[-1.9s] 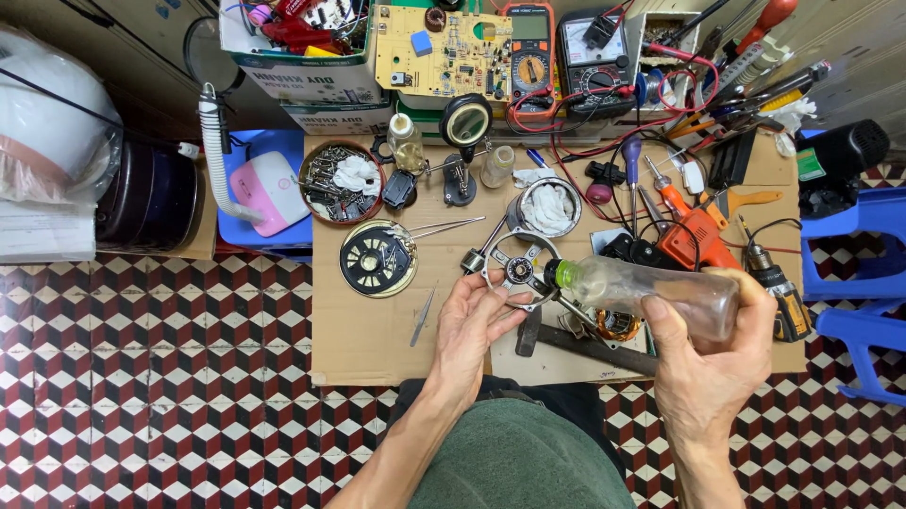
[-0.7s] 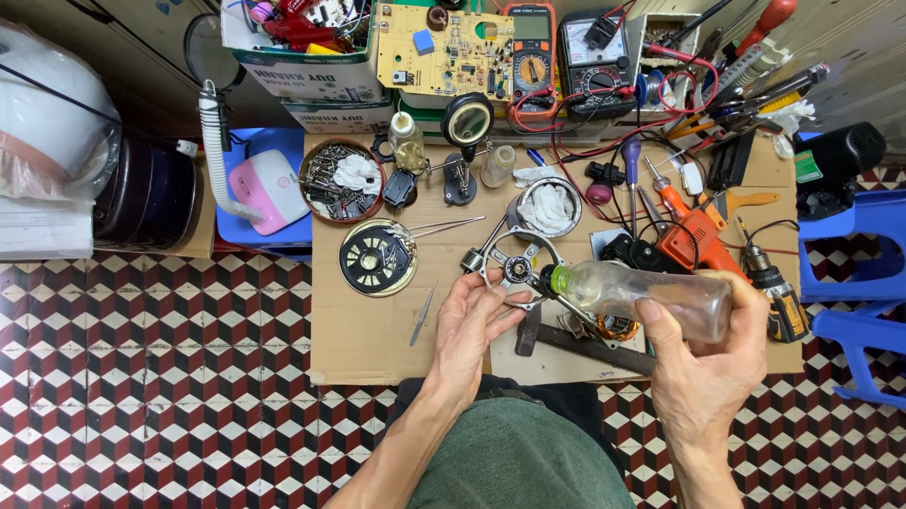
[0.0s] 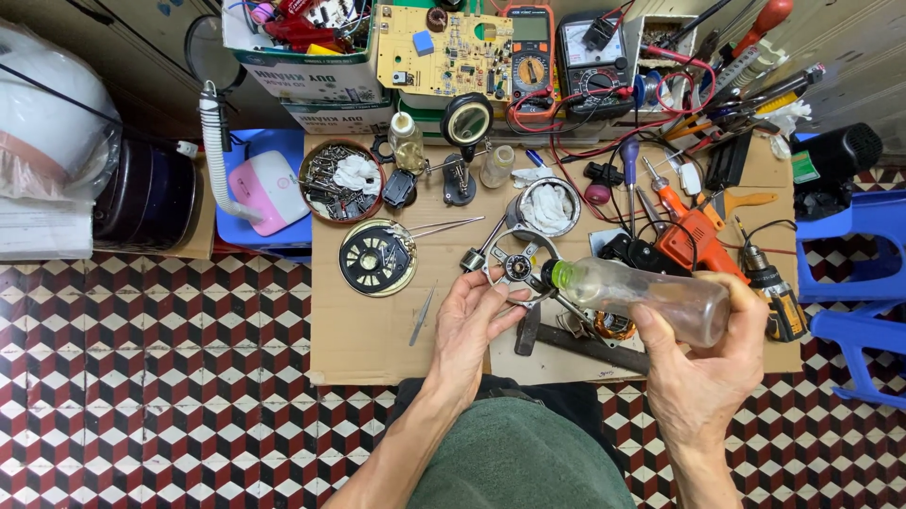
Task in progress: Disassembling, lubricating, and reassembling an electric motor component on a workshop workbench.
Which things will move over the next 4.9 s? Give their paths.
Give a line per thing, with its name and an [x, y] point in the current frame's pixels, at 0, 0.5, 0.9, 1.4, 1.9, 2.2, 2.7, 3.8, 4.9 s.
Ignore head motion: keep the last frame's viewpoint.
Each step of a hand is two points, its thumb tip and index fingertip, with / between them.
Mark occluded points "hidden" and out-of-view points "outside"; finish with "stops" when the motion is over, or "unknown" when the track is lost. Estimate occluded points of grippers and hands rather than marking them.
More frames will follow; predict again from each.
clear plastic oil bottle with green neck: [637, 296] [633, 301] [635, 297] [637, 306] [695, 287] [639, 265] [624, 238] [526, 246] [509, 242]
round spoked metal motor end cover: [520, 266] [521, 266] [525, 271] [528, 267] [468, 254] [430, 234] [417, 233] [398, 241] [458, 253]
left hand: [499, 284]/[500, 272] [504, 290]/[503, 276] [512, 297]/[507, 282] [514, 295]/[510, 278] [449, 277]/[449, 262] [408, 258]/[410, 246] [392, 254]/[395, 241] [367, 260]/[368, 244] [428, 270]/[433, 258]
right hand: [638, 306]/[698, 284] [634, 315]/[699, 280] [633, 312]/[702, 277] [637, 322]/[705, 287] [761, 299]/[742, 286] [687, 287]/[643, 276] [650, 290]/[604, 255] [518, 256]/[536, 236] [694, 229]/[677, 215]

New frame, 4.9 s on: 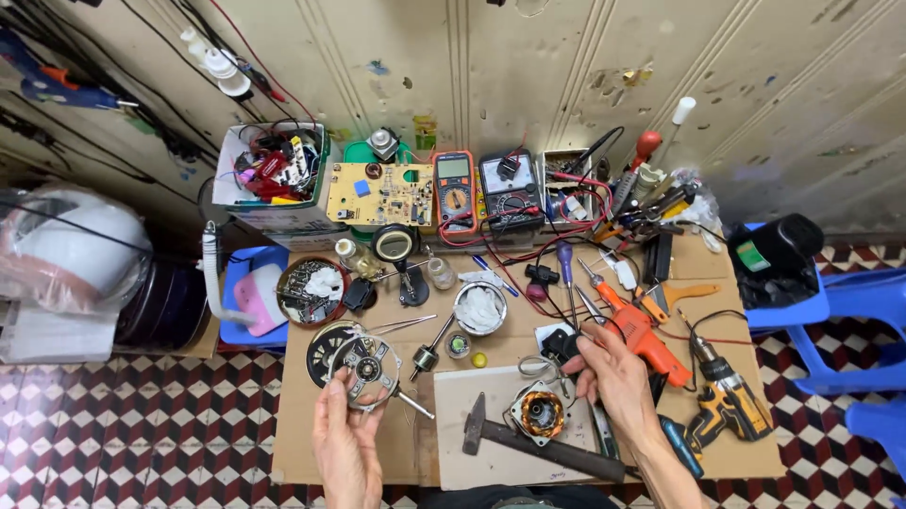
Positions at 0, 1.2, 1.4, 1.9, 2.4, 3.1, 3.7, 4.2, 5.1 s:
round spoked metal motor end cover: [367, 370] [390, 450] [376, 444] [326, 465] [280, 450] [385, 429] [478, 416] [461, 415] [448, 405]
small black flashlight: [358, 294] [358, 294] [358, 294] [363, 313] [367, 333] [480, 365] [519, 350] [505, 362] [495, 373]
left hand: [332, 388]/[345, 376] [360, 481]/[372, 459] [346, 474]/[359, 453] [293, 493]/[309, 475] [242, 475]/[264, 456] [344, 457]/[360, 431] [436, 438]/[449, 412] [417, 443]/[434, 414] [413, 436]/[424, 412]
right hand: [585, 344]/[580, 328] [551, 281]/[552, 262] [499, 315]/[503, 326] [369, 323]/[339, 298] [378, 331]/[362, 318] [490, 373]/[482, 358] [533, 345]/[521, 345] [520, 356]/[508, 356] [512, 365]/[497, 368]

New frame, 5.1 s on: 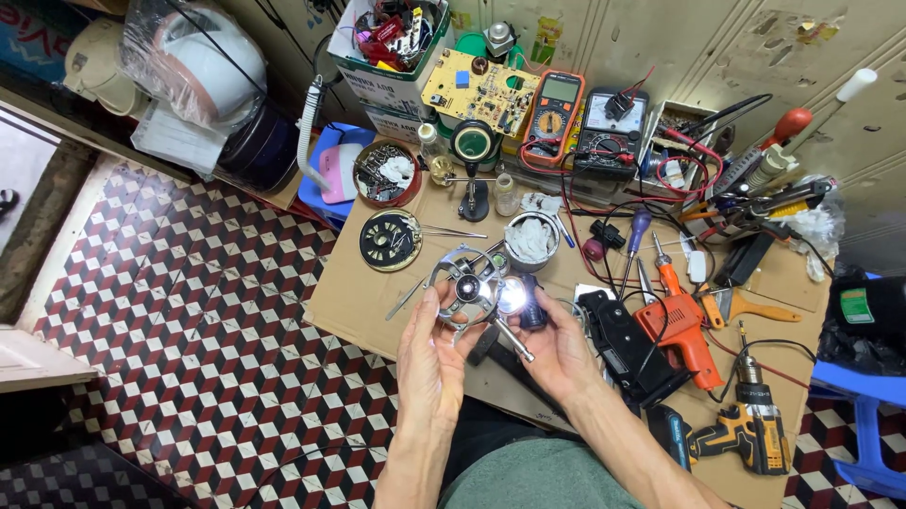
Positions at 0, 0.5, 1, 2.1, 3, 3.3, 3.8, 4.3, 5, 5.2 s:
round spoked metal motor end cover: [467, 288] [463, 288] [452, 285] [332, 303] [364, 267] [419, 230] [483, 263] [502, 294] stops
small black flashlight: [521, 300] [518, 301] [509, 301] [440, 235] [425, 205] [435, 204] stops
left hand: [427, 298]/[444, 287] [424, 299]/[440, 290] [418, 301]/[429, 289] [299, 309]/[316, 304] [336, 265]/[344, 266] [392, 226]/[400, 226] [454, 265]/[467, 259] [472, 303]/[482, 291] [490, 314]/[487, 295] [517, 331]/[510, 305]
right hand: [540, 291]/[525, 290] [537, 292]/[523, 290] [529, 294]/[515, 291] [446, 223]/[439, 228] [428, 228]/[441, 192] [443, 306]/[464, 279] [631, 357]/[648, 345] [608, 334]/[611, 316] [639, 332]/[641, 315] [616, 338]/[618, 316]

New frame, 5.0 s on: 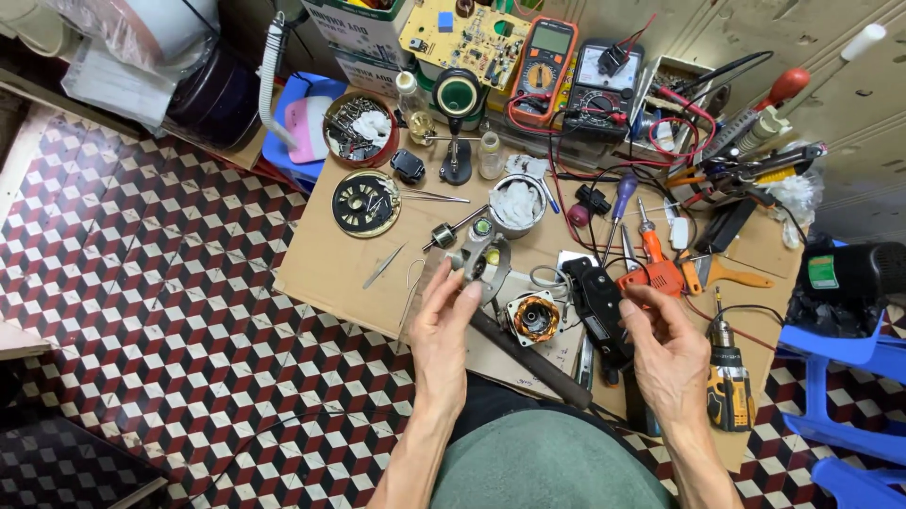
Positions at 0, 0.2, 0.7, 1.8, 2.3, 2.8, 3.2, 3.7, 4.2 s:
round spoked metal motor end cover: [481, 263] [487, 264] [591, 308] [593, 323] [433, 292] [398, 304] [419, 296] [452, 282] [454, 279]
left hand: [472, 291]/[468, 269] [500, 310]/[493, 282] [578, 366]/[586, 333] [590, 382]/[563, 295] [433, 315]/[415, 283] [360, 315]/[400, 308] [387, 300]/[412, 307] [433, 268]/[446, 278] [438, 262]/[444, 269]
right hand: [626, 309]/[628, 291] [603, 316]/[606, 292] [596, 366]/[616, 275] [603, 365]/[616, 297] [574, 297]/[592, 250] [642, 337]/[644, 315] [630, 348]/[632, 326] [587, 385]/[599, 370] [525, 397]/[543, 387]

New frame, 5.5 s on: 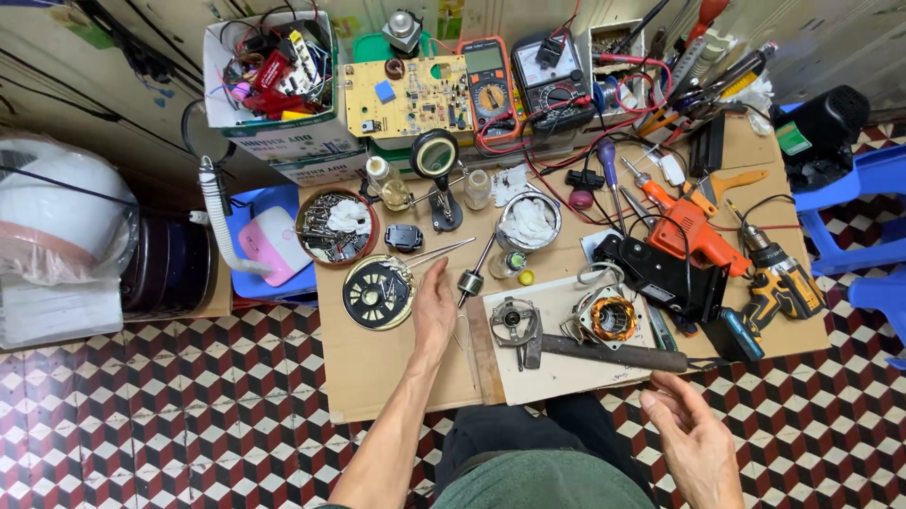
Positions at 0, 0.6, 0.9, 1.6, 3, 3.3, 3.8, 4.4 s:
clear plastic oil bottle with green neck: [508, 263] [511, 262] [543, 273] [766, 384] [697, 322] [696, 321] [694, 321] [689, 321]
left hand: [441, 281]/[440, 258] [526, 274]/[512, 242] [570, 290]/[552, 248] [611, 326]/[582, 287] [584, 298]/[580, 292] stops
right hand: [649, 399]/[658, 376] [660, 388]/[666, 371] [675, 386]/[647, 377] [799, 387]/[783, 379] [682, 317]/[722, 313] [679, 315]/[716, 314] stops

